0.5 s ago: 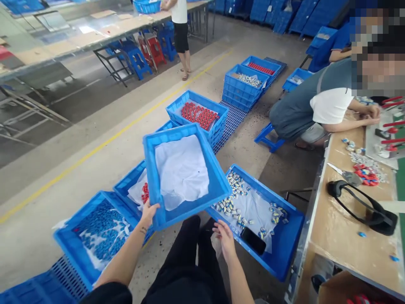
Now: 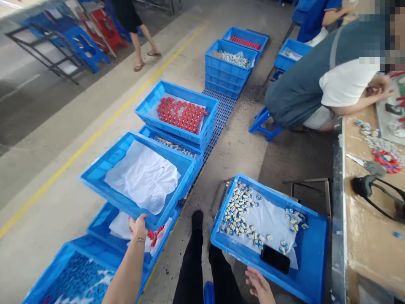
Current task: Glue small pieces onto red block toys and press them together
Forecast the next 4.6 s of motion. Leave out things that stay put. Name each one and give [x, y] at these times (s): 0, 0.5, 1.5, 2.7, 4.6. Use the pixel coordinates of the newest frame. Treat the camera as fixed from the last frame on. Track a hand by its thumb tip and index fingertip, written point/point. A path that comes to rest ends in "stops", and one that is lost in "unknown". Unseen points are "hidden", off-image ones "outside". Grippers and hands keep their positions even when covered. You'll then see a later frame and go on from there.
blue crate with white liner: [140, 176] [159, 167] stops
handful of grey, blue and yellow toy parts: hidden hidden [226, 236] [228, 235] [250, 243]
left hand: [144, 205]/[141, 207] [173, 204]/[170, 198] [228, 228]/[224, 216] [227, 229]/[222, 224] [248, 234]/[242, 231]
right hand: [246, 269]/[246, 267] [253, 225]/[252, 223] [236, 239]/[237, 234] [229, 234]/[231, 229] [250, 242]/[245, 236]

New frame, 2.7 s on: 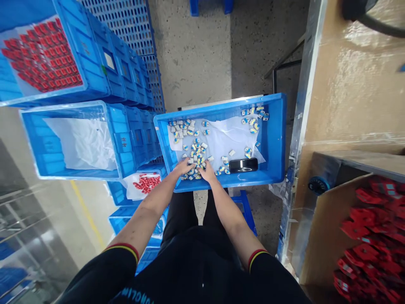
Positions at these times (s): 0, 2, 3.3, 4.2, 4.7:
handful of grey, blue and yellow toy parts: [196, 169] [189, 176] outside outside outside
left hand: [194, 165]/[191, 162] [192, 167]/[193, 165] outside [231, 264]/[228, 267] [192, 154]/[189, 144]
right hand: [197, 167]/[201, 162] [197, 172]/[193, 169] outside [239, 293]/[235, 285] [211, 196]/[206, 190]

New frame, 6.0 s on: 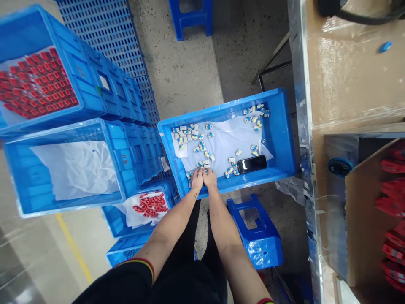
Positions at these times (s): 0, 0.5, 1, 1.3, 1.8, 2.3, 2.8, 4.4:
handful of grey, blue and yellow toy parts: [203, 171] [202, 167] [273, 253] outside outside outside outside hidden
left hand: [204, 170]/[201, 169] [204, 162]/[202, 161] [254, 228]/[254, 212] outside outside outside [279, 284]/[272, 284] [202, 179]/[198, 176]
right hand: [201, 170]/[205, 170] [201, 163]/[201, 163] [259, 232]/[258, 226] outside outside outside outside [202, 172]/[200, 166]

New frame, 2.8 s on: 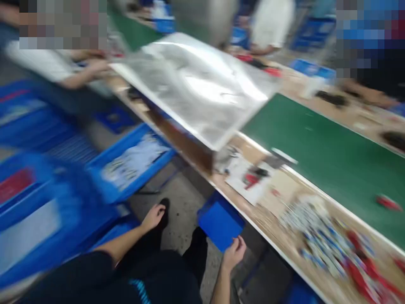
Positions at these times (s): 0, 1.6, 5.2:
left hand: [171, 204]/[167, 209] [132, 190]/[130, 191] [208, 189]/[206, 189]
right hand: [240, 236]/[235, 228] [128, 184]/[129, 182] unknown

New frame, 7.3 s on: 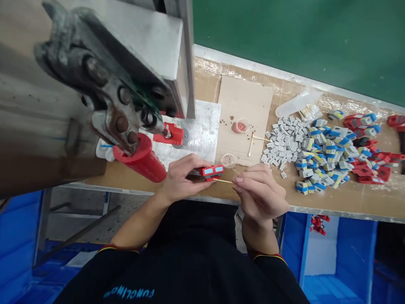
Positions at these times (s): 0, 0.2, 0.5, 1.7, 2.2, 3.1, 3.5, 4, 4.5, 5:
red block toy with blue windows: [212, 171] [212, 172] [212, 172] [210, 174] [205, 182] [208, 194] [210, 197] [209, 199] [210, 201] [209, 205]
thin wooden glue stick: [223, 180] [220, 179] [222, 179] [233, 166] stops
small grey plastic piece: hidden hidden hidden [274, 150] [288, 149] [210, 206] [212, 204] [211, 208] [212, 211] [211, 213]
left hand: [218, 176]/[213, 169] [217, 176]/[213, 169] [217, 177]/[212, 169] [215, 177]/[212, 171] [213, 189]/[207, 178] [209, 204]/[212, 189] [212, 211]/[216, 192] [212, 213]/[213, 191] [212, 221]/[214, 195] [214, 227]/[215, 198]
right hand: [233, 182]/[230, 181] [226, 180]/[219, 178] [228, 180]/[220, 180] [276, 152]/[273, 147] [290, 152]/[286, 149] [211, 204]/[215, 201] [213, 203]/[229, 193] [213, 209]/[213, 208] [217, 210]/[208, 213] [217, 209]/[208, 218]

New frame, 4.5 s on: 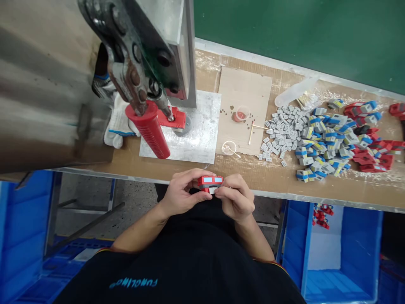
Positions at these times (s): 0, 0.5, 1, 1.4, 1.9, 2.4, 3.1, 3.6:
red block toy with blue windows: [211, 182] [210, 185] [211, 188] [211, 187] [213, 190] [213, 186] [210, 189] [207, 183]
small grey plastic piece: [213, 190] [213, 192] [214, 196] [214, 196] [214, 199] [214, 195] [212, 198] [208, 191]
left hand: [214, 200]/[215, 177] [215, 204]/[216, 178] [216, 207]/[217, 180] [217, 208]/[216, 181] [216, 206]/[218, 181] [217, 204]/[218, 180] [215, 208]/[216, 181] [212, 194]/[212, 181]
right hand: [218, 190]/[210, 192] [218, 190]/[209, 196] [216, 195]/[213, 197] [220, 193]/[214, 196] [218, 198]/[211, 199] [220, 197]/[210, 199] [215, 198]/[209, 202] [209, 198]/[205, 193]

